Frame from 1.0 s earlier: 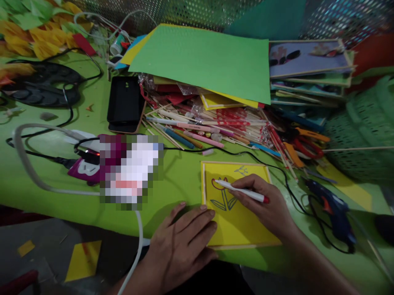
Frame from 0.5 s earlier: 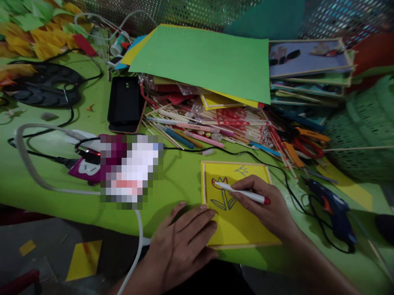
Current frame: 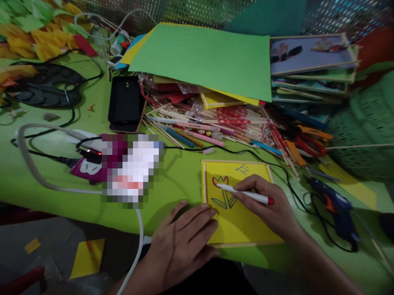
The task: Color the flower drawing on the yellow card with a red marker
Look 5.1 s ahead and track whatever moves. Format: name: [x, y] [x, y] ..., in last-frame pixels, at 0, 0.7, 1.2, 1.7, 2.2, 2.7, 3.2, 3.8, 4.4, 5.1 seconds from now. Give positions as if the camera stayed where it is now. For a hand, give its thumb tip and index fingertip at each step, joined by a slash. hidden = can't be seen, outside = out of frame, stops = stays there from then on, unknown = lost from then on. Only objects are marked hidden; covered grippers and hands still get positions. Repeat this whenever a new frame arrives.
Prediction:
white marker with red end: [246, 193] [249, 196] [252, 196] [254, 195] [253, 195] [257, 194] [258, 191] stops
right hand: [235, 193]/[236, 192] [238, 193]/[240, 195] [240, 192]/[242, 195] [243, 193]/[243, 196] [243, 193]/[243, 195] [246, 190]/[247, 193] [246, 187]/[247, 188] stops

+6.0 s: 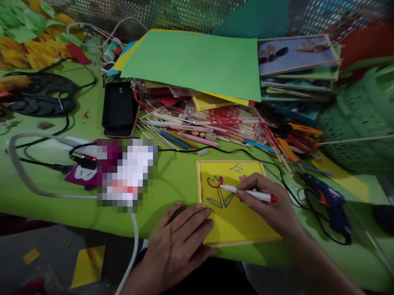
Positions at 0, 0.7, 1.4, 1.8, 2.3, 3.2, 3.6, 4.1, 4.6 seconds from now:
white marker with red end: [248, 193] [242, 193] [238, 188] [237, 189] [239, 192] [248, 192] [250, 191] [250, 191] [247, 194]
right hand: [239, 190]/[238, 192] [231, 191]/[233, 192] [229, 187]/[229, 187] [229, 188]/[229, 188] [230, 191]/[231, 191] [238, 189]/[239, 191] [240, 187]/[242, 189] [239, 188]/[241, 189] [238, 192]/[237, 192]

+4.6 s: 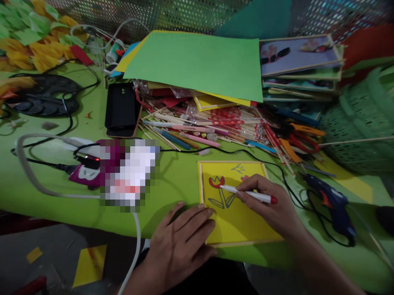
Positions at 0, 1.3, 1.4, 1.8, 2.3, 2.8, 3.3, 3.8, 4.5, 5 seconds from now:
white marker with red end: [249, 194] [241, 190] [241, 190] [245, 193] [249, 192] [251, 191] [249, 192] [244, 193] [240, 190] [243, 192]
right hand: [239, 192]/[239, 193] [230, 190]/[231, 189] [231, 191]/[232, 190] [234, 191]/[235, 193] [239, 189]/[239, 191] [240, 189]/[242, 191] [240, 190]/[240, 192] [234, 190]/[234, 191] [230, 188]/[231, 188] [233, 190]/[234, 191]

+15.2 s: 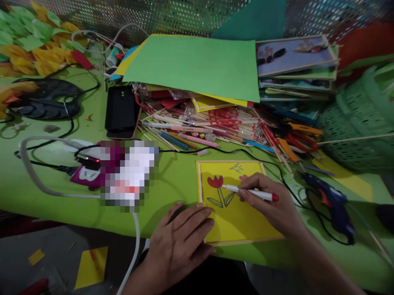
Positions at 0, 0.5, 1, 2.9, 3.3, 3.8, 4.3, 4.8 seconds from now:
white marker with red end: [250, 193] [295, 182] [320, 180] [228, 207] [143, 180] [184, 180] [279, 215] [267, 218]
left hand: [214, 241]/[214, 223] [214, 239]/[215, 222] [212, 237]/[218, 222] [207, 243]/[213, 219] [201, 241]/[206, 212] [203, 244]/[208, 219] [202, 235]/[215, 216] [200, 227]/[215, 213]
right hand: [239, 189]/[240, 192] [286, 178]/[287, 174] [315, 181]/[317, 177] [215, 230]/[215, 218] [158, 203]/[126, 194] [174, 205]/[172, 189] [280, 217]/[276, 203] [260, 215]/[261, 214]

